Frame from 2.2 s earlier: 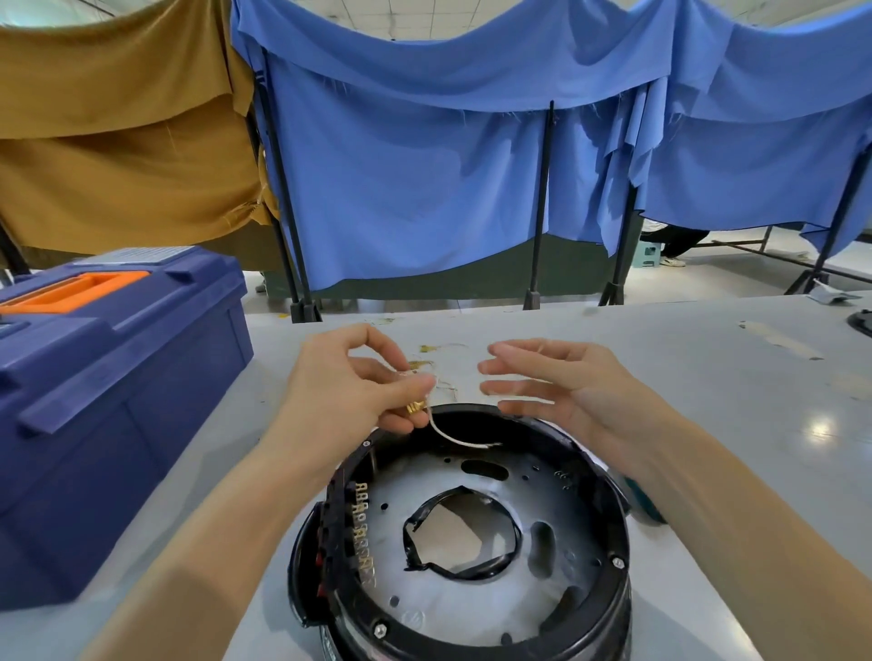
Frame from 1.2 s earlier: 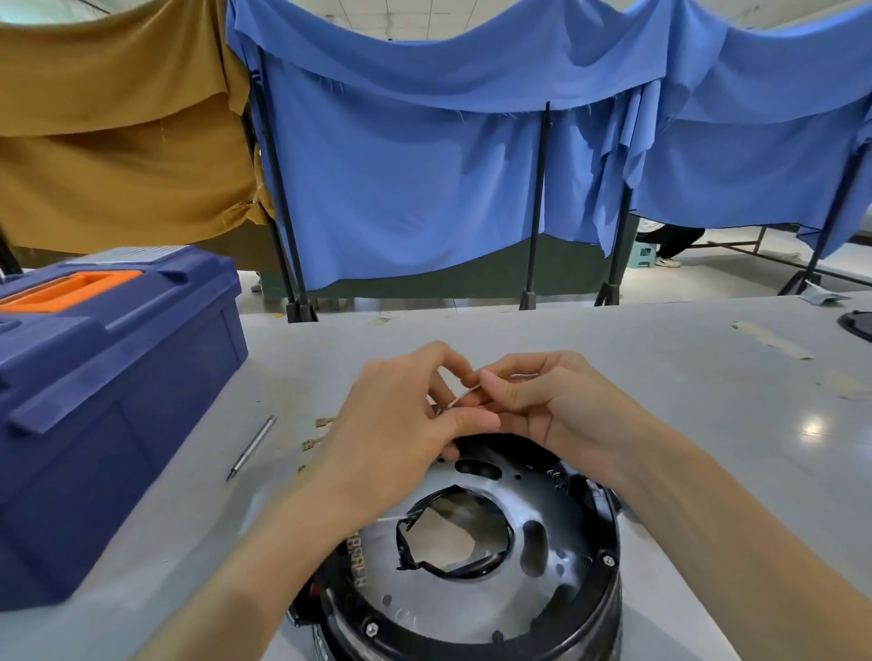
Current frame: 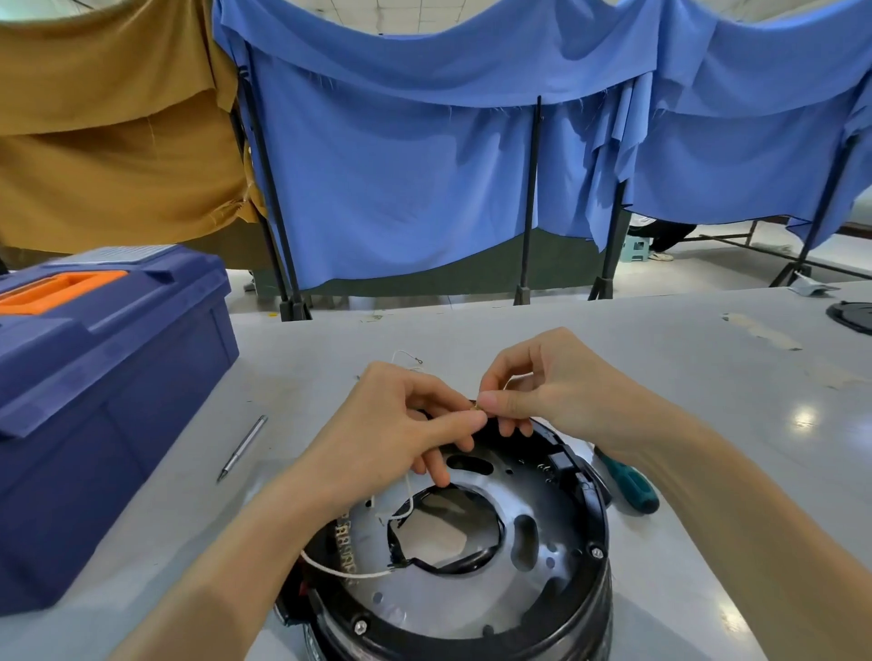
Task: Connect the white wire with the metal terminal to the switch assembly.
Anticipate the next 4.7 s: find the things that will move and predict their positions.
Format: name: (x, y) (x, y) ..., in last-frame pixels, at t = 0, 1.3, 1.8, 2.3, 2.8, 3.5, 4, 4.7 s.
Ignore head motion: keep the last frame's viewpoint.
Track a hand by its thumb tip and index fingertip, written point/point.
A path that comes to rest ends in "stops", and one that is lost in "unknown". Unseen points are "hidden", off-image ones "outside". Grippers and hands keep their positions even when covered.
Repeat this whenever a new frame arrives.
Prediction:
white wire with brass terminals: (406, 491) (396, 447) (396, 441) (402, 443) (406, 447) (405, 445) (415, 477) (433, 508)
left hand: (486, 418)/(483, 422) (533, 467)/(539, 482) (530, 466)/(538, 483) (541, 464)/(539, 487) (536, 463)/(533, 483) (562, 463)/(557, 442) (427, 452)/(395, 490) (463, 448)/(449, 487)
right hand: (474, 398)/(483, 409) (488, 391)/(475, 409) (487, 392)/(475, 408) (487, 392)/(473, 406) (486, 394)/(473, 406) (489, 395)/(480, 414) (486, 392)/(477, 413) (437, 459)/(435, 448)

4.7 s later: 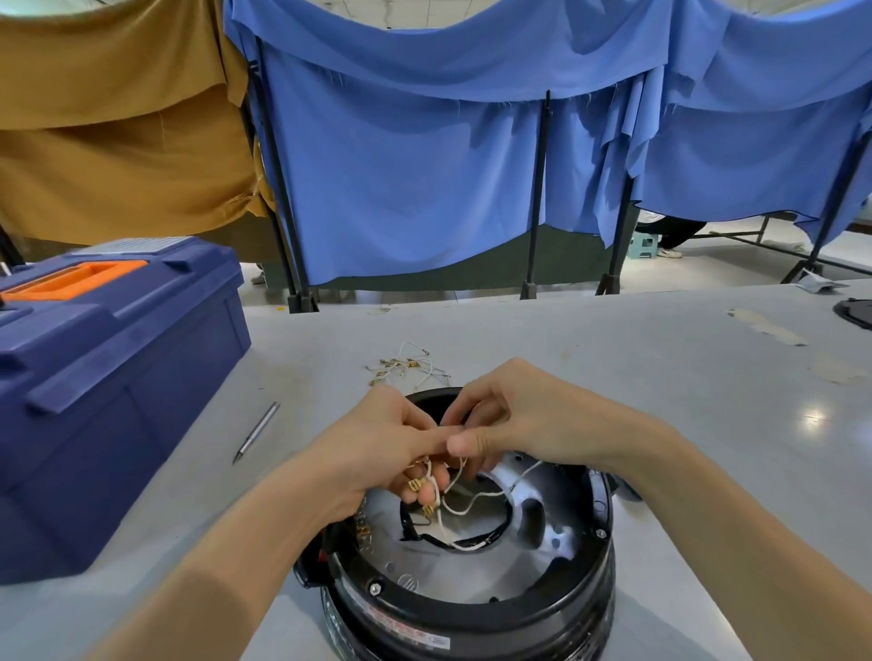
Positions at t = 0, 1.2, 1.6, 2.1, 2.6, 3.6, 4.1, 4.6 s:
white wire with brass terminals: (439, 488) (431, 516) (440, 513) (424, 496) (430, 507) (431, 502) (421, 514) (408, 510)
left hand: (468, 432)/(454, 468) (447, 469)/(428, 446) (430, 479)/(422, 458) (422, 453)/(429, 434) (425, 460)/(424, 445) (424, 428)/(410, 453) (369, 431)/(354, 434) (350, 447)/(337, 444)
right hand: (443, 441)/(441, 432) (432, 476)/(440, 473) (444, 484)/(465, 483) (431, 473)/(421, 445) (431, 488)/(426, 457) (431, 476)/(428, 472) (414, 487)/(411, 479) (396, 488)/(387, 473)

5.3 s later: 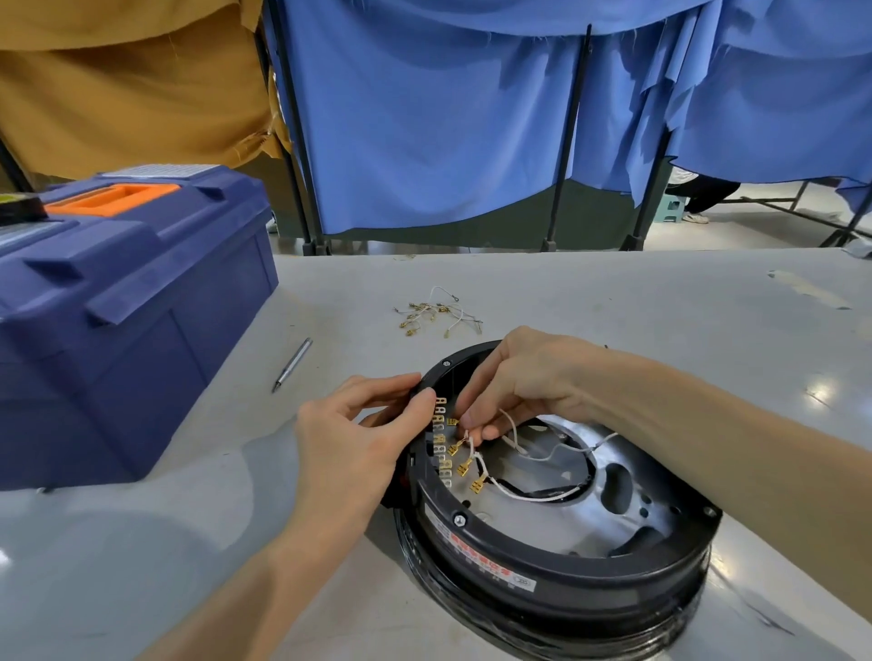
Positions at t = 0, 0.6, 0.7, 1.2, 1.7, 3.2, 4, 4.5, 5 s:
white wire with brass terminals: (480, 457) (475, 454) (475, 456) (476, 453) (473, 453) (464, 460) (464, 447) (481, 448) (479, 447)
left hand: (432, 393)/(423, 376) (430, 391)/(424, 377) (430, 390)/(424, 378) (432, 391)/(423, 376) (431, 388)/(419, 382) (425, 385)/(422, 387) (433, 382)/(420, 428) (439, 388)/(435, 443) (441, 388)/(441, 418)
right hand: (477, 432)/(464, 419) (476, 430)/(460, 417) (476, 431)/(460, 416) (475, 430)/(460, 415) (476, 429)/(462, 409) (466, 396)/(451, 392) (458, 424)/(456, 418) (478, 402)/(477, 409) (479, 406)/(471, 412)

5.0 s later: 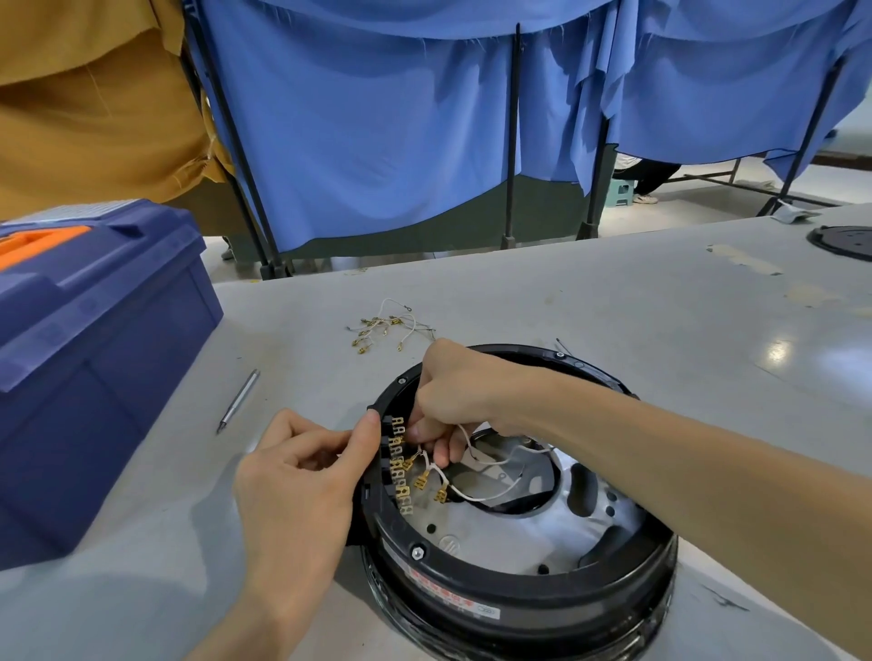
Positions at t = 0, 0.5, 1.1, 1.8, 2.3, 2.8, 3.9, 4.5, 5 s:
left hand: (379, 410)/(381, 442) (376, 411)/(375, 460) (376, 408)/(377, 451) (392, 419)/(375, 462) (391, 421)/(374, 469) (391, 422)/(374, 470) (389, 419)/(374, 475) stops
right hand: (427, 420)/(420, 428) (433, 409)/(420, 419) (429, 423)/(417, 432) (413, 449)/(406, 444) (427, 453)/(416, 451) (411, 461)/(418, 455) (417, 455)/(426, 456) (416, 451)/(426, 460) (409, 463)/(423, 466)

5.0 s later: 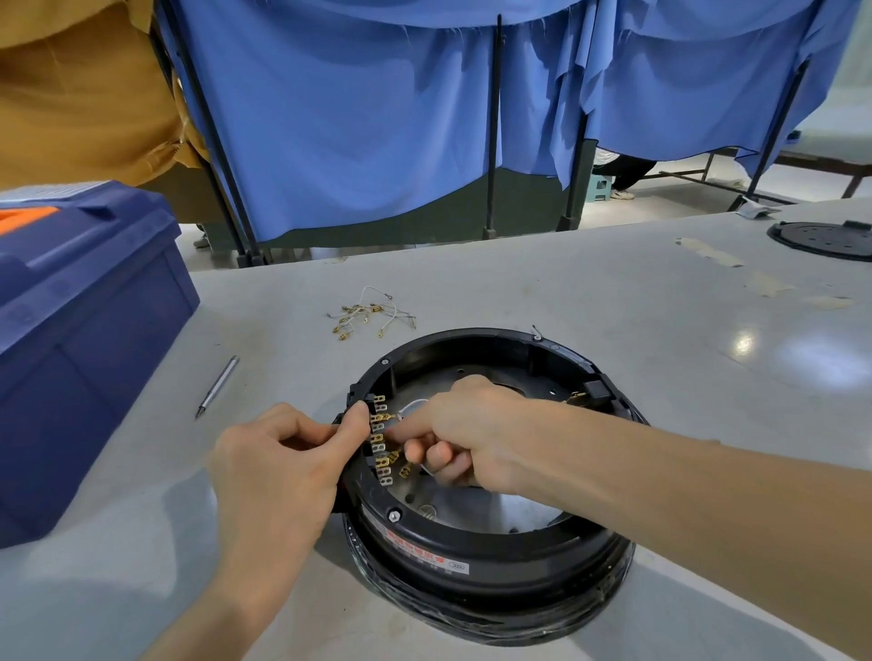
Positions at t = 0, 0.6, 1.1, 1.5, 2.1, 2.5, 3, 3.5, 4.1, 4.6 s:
left hand: (368, 398)/(349, 451) (367, 397)/(351, 447) (365, 398)/(349, 450) (368, 400)/(353, 451) (370, 400)/(351, 462) (373, 405)/(328, 489) (381, 402)/(346, 446) (369, 416)/(339, 472) (370, 411)/(339, 464) (375, 411)/(337, 480)
right hand: (389, 441)/(402, 442) (400, 438)/(400, 443) (406, 438)/(391, 439) (403, 428)/(402, 434) (403, 433)/(394, 439) (394, 442)/(393, 440) (393, 441)/(391, 441) (392, 439)/(392, 442) (404, 433)/(381, 431) (399, 470)/(407, 470)

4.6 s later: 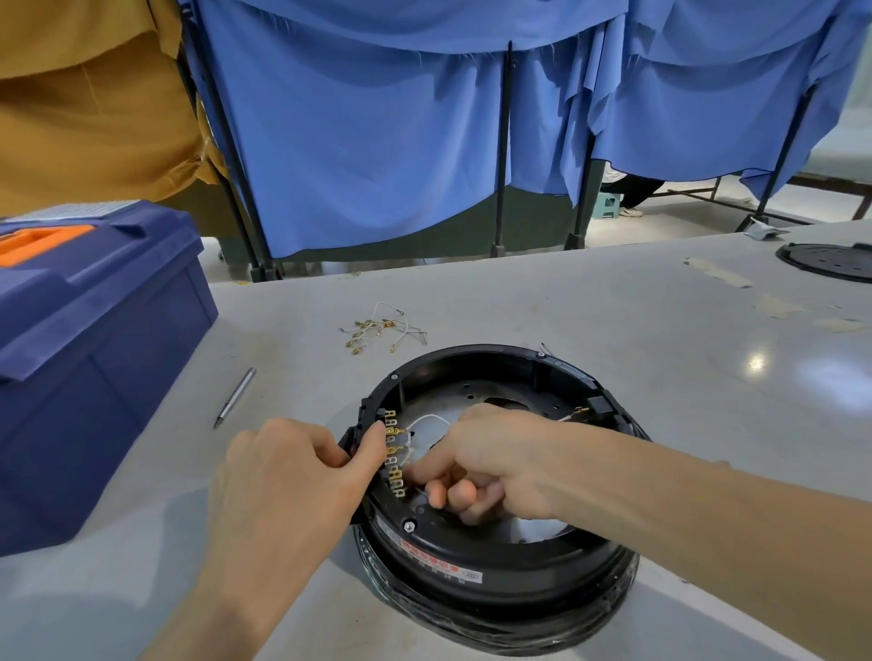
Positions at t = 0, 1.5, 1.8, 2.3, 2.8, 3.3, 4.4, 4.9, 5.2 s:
left hand: (390, 425)/(351, 492) (391, 435)/(352, 501) (392, 432)/(356, 501) (392, 435)/(357, 504) (392, 432)/(356, 503) (398, 432)/(346, 508) (385, 433)/(336, 495) (407, 442)/(339, 513) (395, 443)/(327, 508)
right hand: (411, 484)/(419, 484) (411, 469)/(412, 472) (408, 468)/(418, 474) (420, 463)/(420, 470) (415, 469)/(412, 473) (406, 471)/(418, 468) (420, 474)/(419, 483) (415, 486)/(427, 495) (405, 486)/(421, 494)

